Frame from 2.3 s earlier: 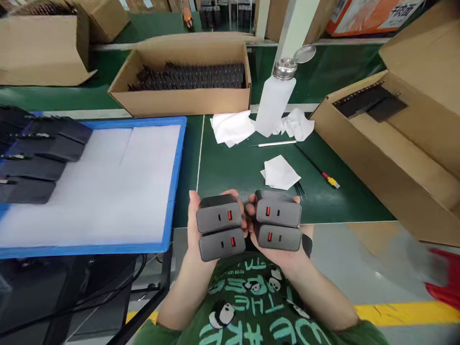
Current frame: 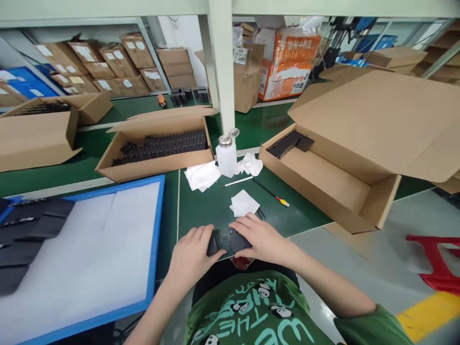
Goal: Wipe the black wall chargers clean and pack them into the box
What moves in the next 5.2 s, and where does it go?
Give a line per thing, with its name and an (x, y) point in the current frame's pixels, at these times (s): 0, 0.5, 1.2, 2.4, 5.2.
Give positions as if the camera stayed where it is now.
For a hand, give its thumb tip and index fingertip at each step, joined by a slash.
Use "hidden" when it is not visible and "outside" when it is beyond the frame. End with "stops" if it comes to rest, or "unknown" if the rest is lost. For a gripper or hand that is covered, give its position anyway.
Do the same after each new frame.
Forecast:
pair of black wall chargers: (213, 243) (204, 247) (223, 232) (295, 148) hidden
pair of black wall chargers: (238, 240) (235, 239) (301, 145) (304, 145) hidden
left hand: (221, 246)/(214, 232) (213, 259)/(205, 228) (232, 234)/(224, 219) (300, 156)/(294, 151) unknown
right hand: (236, 262)/(227, 228) (229, 244)/(233, 218) (296, 144)/(299, 138) (297, 146)/(297, 146) unknown

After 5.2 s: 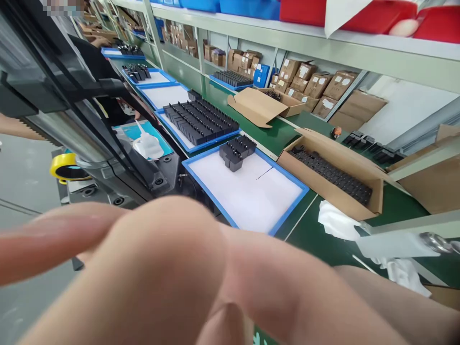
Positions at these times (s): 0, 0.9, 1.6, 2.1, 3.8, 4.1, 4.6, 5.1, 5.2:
row of black wall chargers: (231, 158) (231, 158) (231, 158) (231, 158) (332, 288) stops

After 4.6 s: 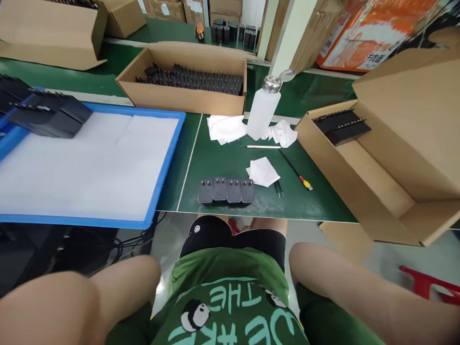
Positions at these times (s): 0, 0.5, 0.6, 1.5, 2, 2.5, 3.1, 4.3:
white wiping cloth: (262, 172) (262, 172) (262, 172) (286, 85) (283, 88) (290, 84) (289, 83) (208, 207)

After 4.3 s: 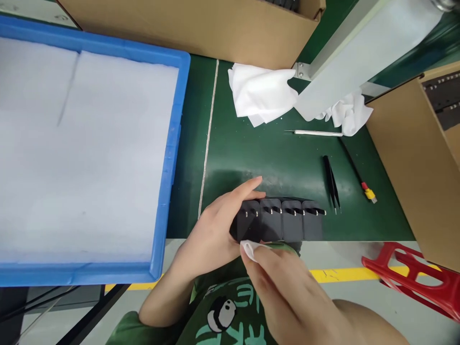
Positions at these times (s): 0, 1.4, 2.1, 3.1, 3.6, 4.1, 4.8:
row of black wall chargers: (279, 220) (278, 220) (287, 221) (287, 221) (290, 225) (306, 218) (288, 214)
single black wall charger: (293, 220) (291, 220) (293, 220) (294, 213) (295, 222) (295, 217) (296, 211)
white wiping cloth: (251, 250) (381, 268) (353, 255) (297, 220) (344, 280) (344, 241) (385, 209)
left hand: (258, 232)/(262, 180) (266, 238)/(266, 178) (283, 228)/(292, 203) (281, 225)/(290, 203) (279, 229)/(291, 191) (310, 228)/(310, 200) (326, 269)/(338, 244)
right hand: (270, 273)/(244, 245) (351, 266)/(335, 249) (338, 257)/(315, 233) (302, 248)/(285, 227) (338, 266)/(310, 251) (345, 255)/(327, 235) (355, 207)/(353, 198)

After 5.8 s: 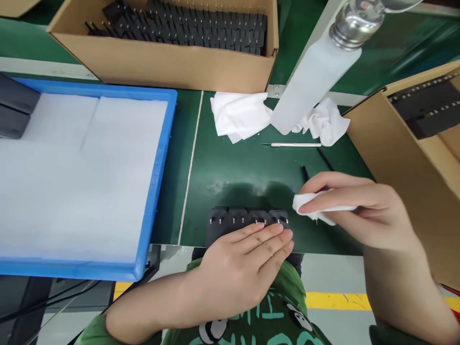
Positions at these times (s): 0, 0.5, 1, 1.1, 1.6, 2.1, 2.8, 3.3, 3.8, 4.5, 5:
row of black wall chargers: (249, 219) (240, 222) (246, 220) (246, 220) (251, 231) (249, 230) (247, 226) (249, 225) (249, 223) (249, 226) (249, 229)
single black wall charger: (259, 217) (258, 217) (256, 218) (257, 217) (263, 232) (259, 230) (260, 217) (259, 221) (258, 216) (259, 223) (259, 229)
white wiping cloth: (316, 206) (239, 205) (277, 202) (283, 202) (327, 227) (280, 250) (249, 250) (249, 261) (250, 255) (245, 263) (241, 260)
left hand: (275, 259)/(293, 245) (279, 257)/(292, 244) (277, 257)/(291, 243) (276, 255)/(291, 242) (241, 251)/(238, 200) (240, 237)/(243, 209) (238, 236)/(244, 210) (238, 235)/(243, 210) (238, 234)/(246, 210) (235, 232)/(245, 210) (239, 236)/(244, 209)
right hand: (315, 200)/(294, 213) (234, 210)/(247, 229) (278, 206)/(262, 224) (286, 204)/(270, 221) (331, 227)/(317, 230) (288, 258)/(276, 234) (266, 254)/(250, 230) (278, 262)/(252, 240) (272, 260)/(249, 239) (260, 260)/(247, 237) unknown

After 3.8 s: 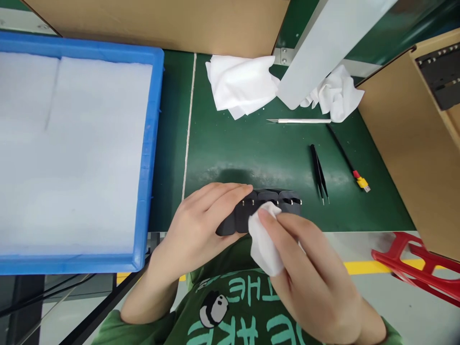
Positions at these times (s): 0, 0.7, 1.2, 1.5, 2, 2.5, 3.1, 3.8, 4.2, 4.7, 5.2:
row of black wall chargers: (258, 206) (258, 209) (258, 213) (259, 212) (255, 210) (259, 209) (258, 209) (260, 212) (261, 214) (260, 217) (253, 214)
single black wall charger: (268, 198) (269, 205) (269, 212) (269, 208) (268, 199) (268, 204) (268, 204) (269, 212) (270, 212) (272, 217) (265, 280)
white wiping cloth: (264, 239) (258, 248) (253, 244) (250, 241) (262, 234) (259, 241) (258, 242) (294, 213) (312, 198) stops
black tweezers: (319, 172) (319, 172) (319, 172) (319, 172) (319, 172) (319, 172) (319, 172) (319, 172) (319, 172) (367, 158) hidden
left hand: (246, 218)/(256, 192) (243, 216)/(255, 193) (247, 220)/(253, 192) (242, 216)/(252, 191) (254, 216)/(259, 189) (253, 210)/(259, 197) (249, 208)/(259, 195) (258, 223)/(262, 194) (261, 227)/(266, 192) (262, 225)/(271, 201) (296, 267)/(279, 264)
right hand: (285, 242)/(261, 223) (271, 243)/(258, 221) unknown

